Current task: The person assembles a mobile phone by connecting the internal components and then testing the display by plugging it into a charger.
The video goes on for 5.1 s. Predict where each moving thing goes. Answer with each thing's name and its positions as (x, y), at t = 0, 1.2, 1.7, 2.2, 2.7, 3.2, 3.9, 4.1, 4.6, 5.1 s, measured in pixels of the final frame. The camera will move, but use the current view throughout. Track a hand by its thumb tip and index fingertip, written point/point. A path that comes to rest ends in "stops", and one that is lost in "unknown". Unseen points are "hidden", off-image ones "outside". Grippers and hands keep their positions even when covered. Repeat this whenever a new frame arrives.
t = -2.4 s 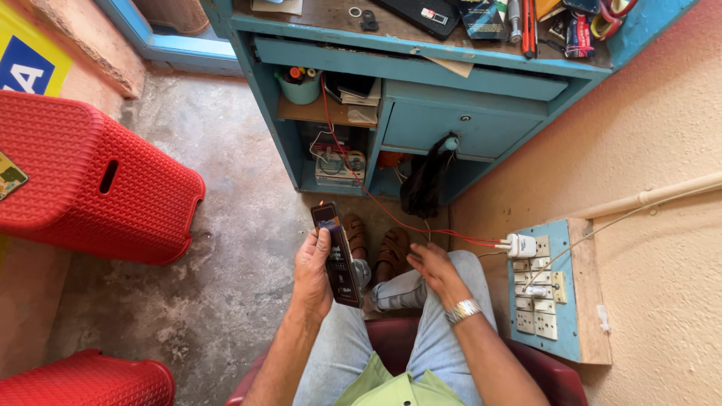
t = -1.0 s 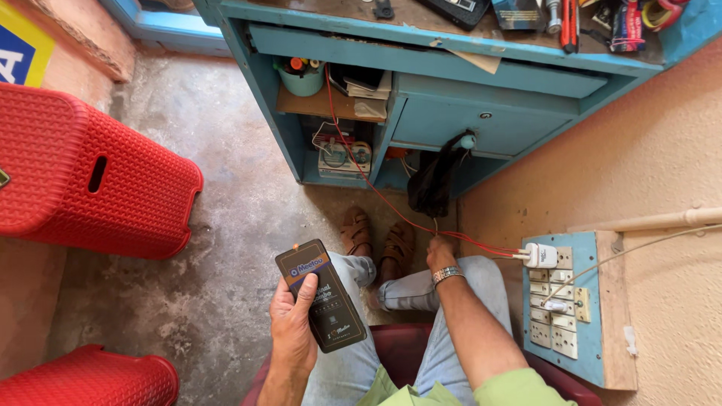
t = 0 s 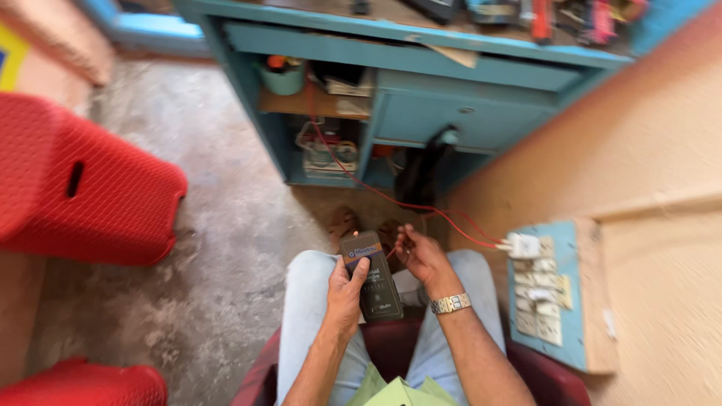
smartphone with printed screen film and open back: (371, 277) (361, 255) (347, 283) (327, 288) (341, 297) (338, 263) (332, 262) (328, 262) (328, 262) (356, 273)
red charging cable: (434, 214) (548, 324) (454, 282) (443, 294) (437, 291) (396, 280) (424, 274) (424, 274) (421, 270) (403, 358)
left hand: (365, 259)/(364, 244) (354, 238)/(355, 232) (341, 267)/(342, 253) (319, 271)/(321, 256) (334, 279)/(331, 254) (321, 242)/(331, 230) (314, 241)/(324, 230) (310, 242)/(314, 231) (313, 239)/(302, 224) (345, 258)/(338, 234)
right hand: (409, 228)/(402, 232) outside (494, 244)/(494, 235) (485, 231)/(500, 229) (471, 223)/(478, 234) (424, 289)/(407, 273) (365, 318)/(361, 330) (365, 320)/(363, 330) (364, 316)/(367, 334) (388, 304)/(378, 291)

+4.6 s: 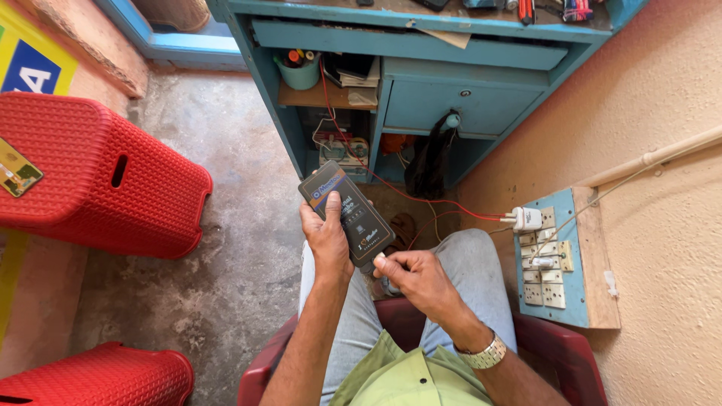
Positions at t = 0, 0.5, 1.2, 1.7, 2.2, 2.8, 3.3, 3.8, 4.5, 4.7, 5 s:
smartphone with printed screen film and open back: (346, 214) (371, 226) (369, 227) (370, 227) (396, 227) (390, 225) (390, 222) (354, 226) (326, 220) (326, 221) (337, 222)
red charging cable: (429, 222) (412, 303) (406, 300) (404, 300) (408, 307) (405, 306) (403, 290) (402, 265) (402, 239) (403, 234) (404, 231)
left hand: (334, 193)/(325, 182) (362, 209)/(355, 191) (374, 224)/(353, 191) (372, 223)/(355, 190) (380, 220)/(383, 196) (369, 215)/(376, 199) (376, 221)/(370, 194) (379, 229)/(336, 203) (350, 232)/(316, 207) (351, 230)/(315, 208) (360, 234)/(328, 209)
right hand: (378, 262)/(380, 281) (399, 256)/(390, 247) (410, 246)/(410, 247) (446, 232)/(439, 237) (416, 250)/(402, 242) (412, 251)/(401, 243) (408, 249)/(400, 239) (381, 262)/(380, 242) (520, 84)/(515, 73) (539, 21)/(534, 13) (490, 9)/(488, 3)

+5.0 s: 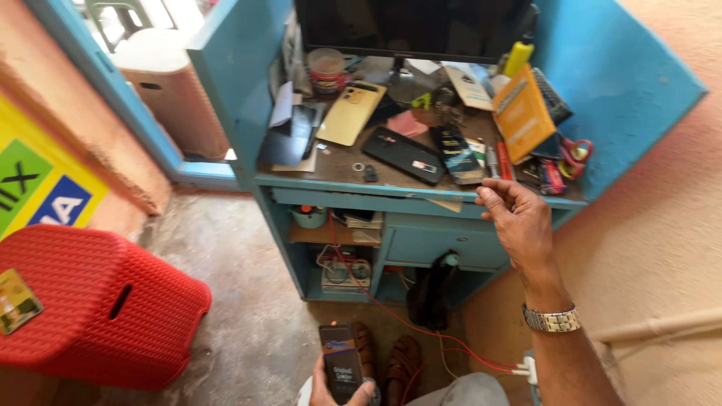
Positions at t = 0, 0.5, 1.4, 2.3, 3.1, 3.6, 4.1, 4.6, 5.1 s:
smartphone with printed screen film and open back: (342, 364) (347, 362) (344, 363) (342, 363) (342, 365) (350, 365) (341, 370) (294, 353) (361, 330)
red charging cable: (413, 378) (412, 368) (407, 364) (407, 366) (403, 368) (383, 383) (358, 401) outside hidden
left hand: (365, 381)/(332, 346) (370, 379)/(336, 342) (369, 378)/(334, 344) (367, 379)/(331, 345) (365, 381)/(330, 345) (372, 384)/(336, 342) (360, 398)/(333, 352) (297, 362)/(271, 337) (148, 314)/(138, 317)
right hand: (482, 189)/(479, 181) (331, 174)/(331, 172) (337, 136)/(347, 141) (340, 126)/(340, 129) (355, 130)/(356, 138) (309, 153)/(322, 166) (309, 138)/(314, 149) (322, 328)/(321, 319) (322, 336)/(322, 329)

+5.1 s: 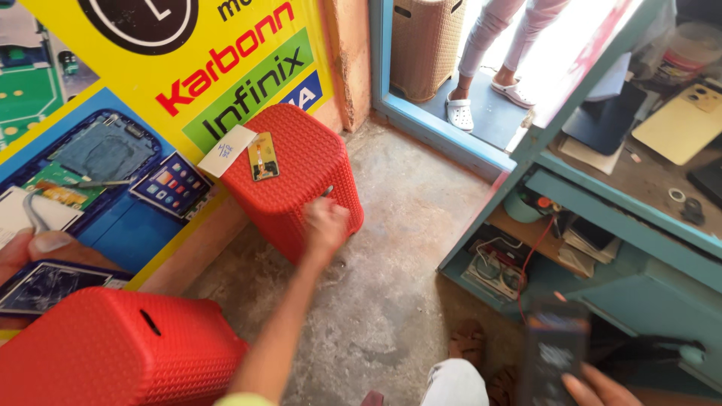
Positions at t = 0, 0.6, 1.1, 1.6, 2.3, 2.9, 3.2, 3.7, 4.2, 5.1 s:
smartphone with printed screen film and open back: (554, 353) (606, 355) (590, 403) outside outside outside outside outside outside outside
metal-backed display panel with flex cable: (263, 156) (259, 146) (299, 183) (457, 361) outside outside outside outside outside outside
left hand: (343, 208)/(332, 205) (277, 169)/(235, 162) (299, 194)/(299, 194) (433, 377)/(442, 365) outside outside outside outside/(536, 396) outside/(558, 400) (577, 393)/(636, 398)
right hand: (506, 330)/(498, 320) (467, 300)/(466, 293) (496, 359)/(495, 346) outside outside outside outside outside outside outside

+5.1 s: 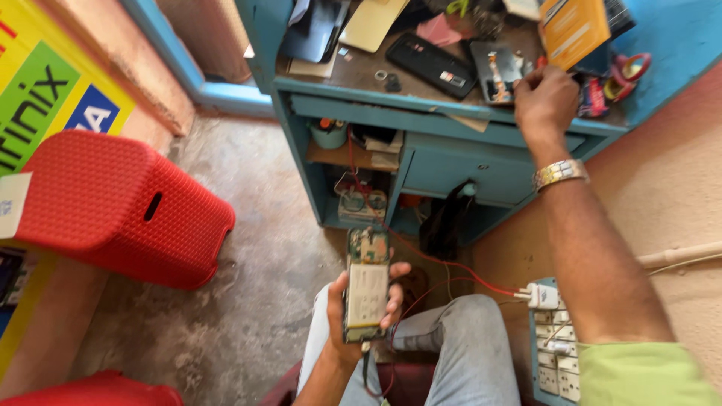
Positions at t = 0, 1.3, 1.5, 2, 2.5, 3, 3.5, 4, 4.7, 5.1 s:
smartphone with printed screen film and open back: (367, 285) (398, 290) (396, 287) (361, 289) (364, 290) (338, 274) (386, 301) (397, 301) (404, 306) (404, 310)
red charging cable: (393, 344) (400, 374) (398, 373) (427, 316) (426, 318) (416, 317) (502, 298) stops
white phone battery with yellow edges: (367, 294) hidden hidden (366, 298) (368, 297) (344, 283) (388, 312) (400, 313) (405, 318) (406, 322)
left hand: (340, 271)/(388, 251) (374, 302)/(368, 253) (393, 292)/(365, 252) (326, 273)/(375, 246) (324, 275)/(375, 247) (300, 264)/(347, 234) (350, 279)/(409, 276) (364, 279)/(419, 281) (375, 284)/(425, 293) (379, 285)/(428, 297)
right hand: (518, 82)/(526, 85) (423, 322)/(414, 300) (413, 324)/(411, 299) (380, 347)/(390, 339) (380, 342)/(393, 346) (410, 323)/(420, 324) (441, 286)/(441, 274) (419, 285)/(422, 263) (424, 290)/(426, 268) (429, 294)/(432, 266)

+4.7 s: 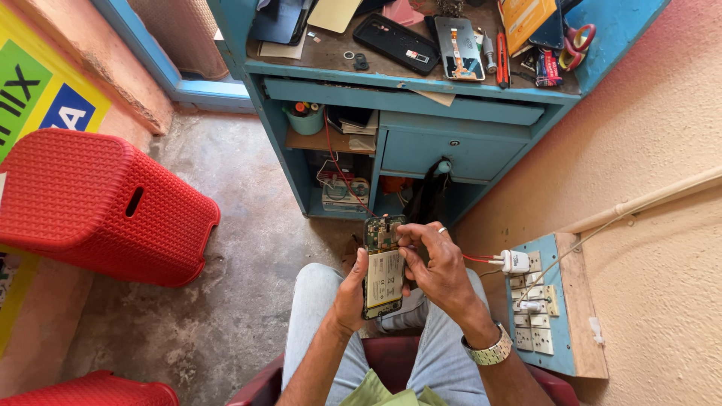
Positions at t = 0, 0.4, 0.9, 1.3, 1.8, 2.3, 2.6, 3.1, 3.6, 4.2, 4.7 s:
smartphone with printed screen film and open back: (384, 266) (384, 270) (381, 266) (377, 252) (379, 241) (376, 238) (371, 223) (377, 217) (374, 196) (346, 210) (349, 207)
white phone battery with yellow edges: (385, 277) (386, 280) (383, 277) (379, 261) (381, 253) (382, 253) (387, 253) (393, 254) (386, 232) (411, 41) (398, 45)
left hand: (356, 247)/(402, 254) (359, 248)/(406, 257) (353, 242)/(399, 245) (351, 229)/(400, 239) (362, 229)/(396, 240) (364, 225)/(390, 238) (362, 227)/(389, 236) (358, 227)/(395, 233) (352, 206)/(392, 213) (316, 194)/(359, 180) (316, 188)/(361, 175)
right hand: (401, 250)/(401, 229) (405, 253)/(406, 227) (394, 268)/(395, 248) (384, 295)/(380, 275) (386, 291)/(382, 267) (396, 283)/(394, 261) (402, 281)/(404, 241) (400, 267)/(407, 246) (404, 235)/(400, 230) (417, 45)/(428, 33) (402, 75)/(406, 71)

